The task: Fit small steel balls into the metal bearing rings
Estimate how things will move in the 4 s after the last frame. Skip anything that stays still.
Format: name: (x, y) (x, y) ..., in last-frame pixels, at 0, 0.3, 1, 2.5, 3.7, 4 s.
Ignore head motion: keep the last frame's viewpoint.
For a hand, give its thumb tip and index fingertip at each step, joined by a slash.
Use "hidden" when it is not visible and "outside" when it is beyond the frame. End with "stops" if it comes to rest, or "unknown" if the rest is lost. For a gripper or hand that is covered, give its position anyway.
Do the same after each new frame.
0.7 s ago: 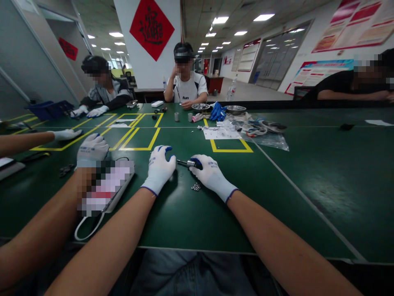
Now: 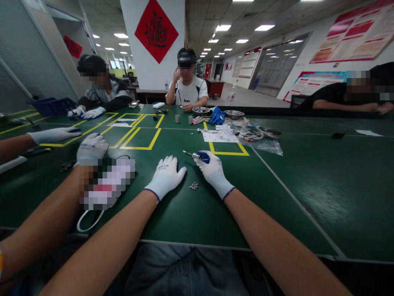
metal bearing ring with shaft: (196, 155) (196, 156) (206, 150) (207, 151) (205, 152) (192, 160)
left hand: (183, 167)/(177, 160) (195, 176)/(197, 169) (200, 152)/(207, 164) (205, 161)/(209, 160) (198, 157)/(203, 159) (185, 165)/(189, 155)
right hand: (193, 157)/(196, 154) (194, 157)/(196, 153) (204, 149)/(207, 149) (204, 149)/(207, 150) (203, 151)/(205, 150) (192, 161)/(192, 156)

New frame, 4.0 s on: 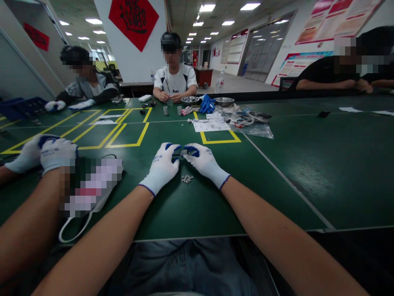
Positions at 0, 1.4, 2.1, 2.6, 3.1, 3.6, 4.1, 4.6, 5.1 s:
left hand: (177, 159)/(180, 148) (185, 159)/(184, 151) (186, 158)/(186, 150) unknown

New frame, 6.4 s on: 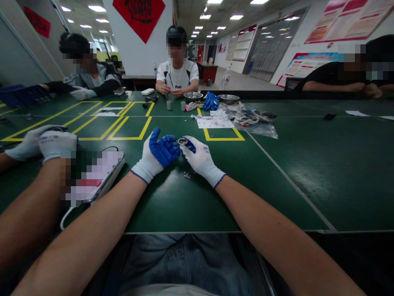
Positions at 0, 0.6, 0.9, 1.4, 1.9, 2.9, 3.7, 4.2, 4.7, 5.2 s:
metal bearing ring with shaft: (183, 141) (183, 142) (182, 141) (184, 142) (185, 141) (193, 140) (191, 142) (189, 142) (189, 142) (192, 143)
left hand: (159, 128)/(171, 136) (160, 128)/(176, 133) (159, 129)/(178, 132) (156, 128)/(176, 127) (156, 126)/(177, 128) (160, 129)/(180, 130) (189, 153)/(192, 144) stops
right hand: (179, 145)/(178, 140) (179, 145)/(178, 140) (179, 145)/(179, 140) (179, 145)/(180, 140) (181, 145)/(184, 135) (188, 143)/(190, 135) (189, 147)/(183, 138) (187, 149)/(182, 140) (187, 148)/(182, 137) (189, 148)/(186, 142)

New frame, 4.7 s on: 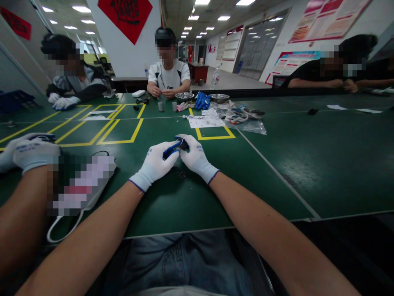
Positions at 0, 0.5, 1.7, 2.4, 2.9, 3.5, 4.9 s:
left hand: (179, 152)/(182, 144) (180, 153)/(184, 145) (179, 149)/(183, 141) (183, 154)/(187, 144) (182, 152)/(186, 145) (178, 147)/(183, 144) (168, 139)/(174, 144)
right hand: (180, 149)/(174, 138) (181, 149)/(179, 143) (178, 147)/(177, 136) (183, 149)/(183, 142) (180, 152)/(175, 142) (178, 149)/(176, 138) (175, 152)/(175, 149)

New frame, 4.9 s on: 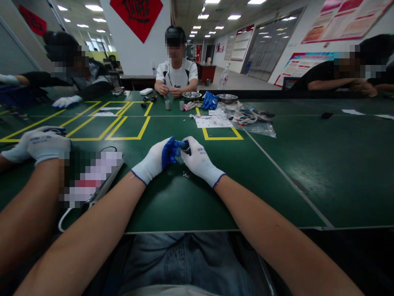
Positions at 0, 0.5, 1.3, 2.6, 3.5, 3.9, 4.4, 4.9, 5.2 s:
left hand: (174, 137)/(180, 143) (172, 136)/(185, 142) (178, 135)/(185, 130) (190, 154)/(192, 141) (188, 151)/(189, 136) (182, 144)/(184, 131) (175, 146)/(179, 139) (186, 154)/(188, 146) (183, 153)/(187, 144)
right hand: (181, 151)/(181, 147) (181, 153)/(181, 146) (185, 147)/(184, 134) (187, 148)/(184, 133) (183, 149)/(181, 136) (181, 151)/(181, 149) (180, 144)/(184, 144) (181, 139)/(183, 140) (179, 142)/(181, 140)

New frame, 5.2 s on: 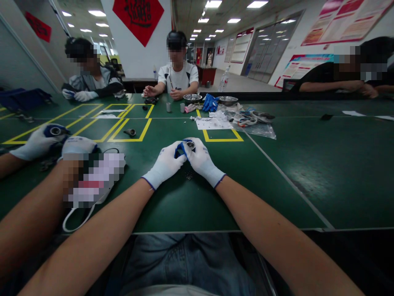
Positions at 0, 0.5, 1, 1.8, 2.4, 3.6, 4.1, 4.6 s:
metal bearing ring with shaft: (190, 145) (181, 139) (176, 145) (172, 140) (174, 134) (163, 110) (151, 100) (151, 100)
metal bearing ring with shaft: (131, 132) (131, 132) (131, 132) (131, 132) (131, 132) (131, 132) (131, 132) (153, 120)
left hand: (184, 156)/(188, 146) (170, 151)/(172, 143) (170, 151)/(169, 145) (179, 157)/(173, 150) (180, 146)/(170, 140) (169, 123)/(155, 120) (153, 119)/(139, 115) unknown
right hand: (180, 144)/(182, 143) (181, 145)/(183, 140) (182, 145)/(182, 143) (184, 145)/(182, 145) (187, 142)/(186, 144) (188, 146)/(185, 150) (187, 147)/(183, 152) (186, 148)/(183, 155)

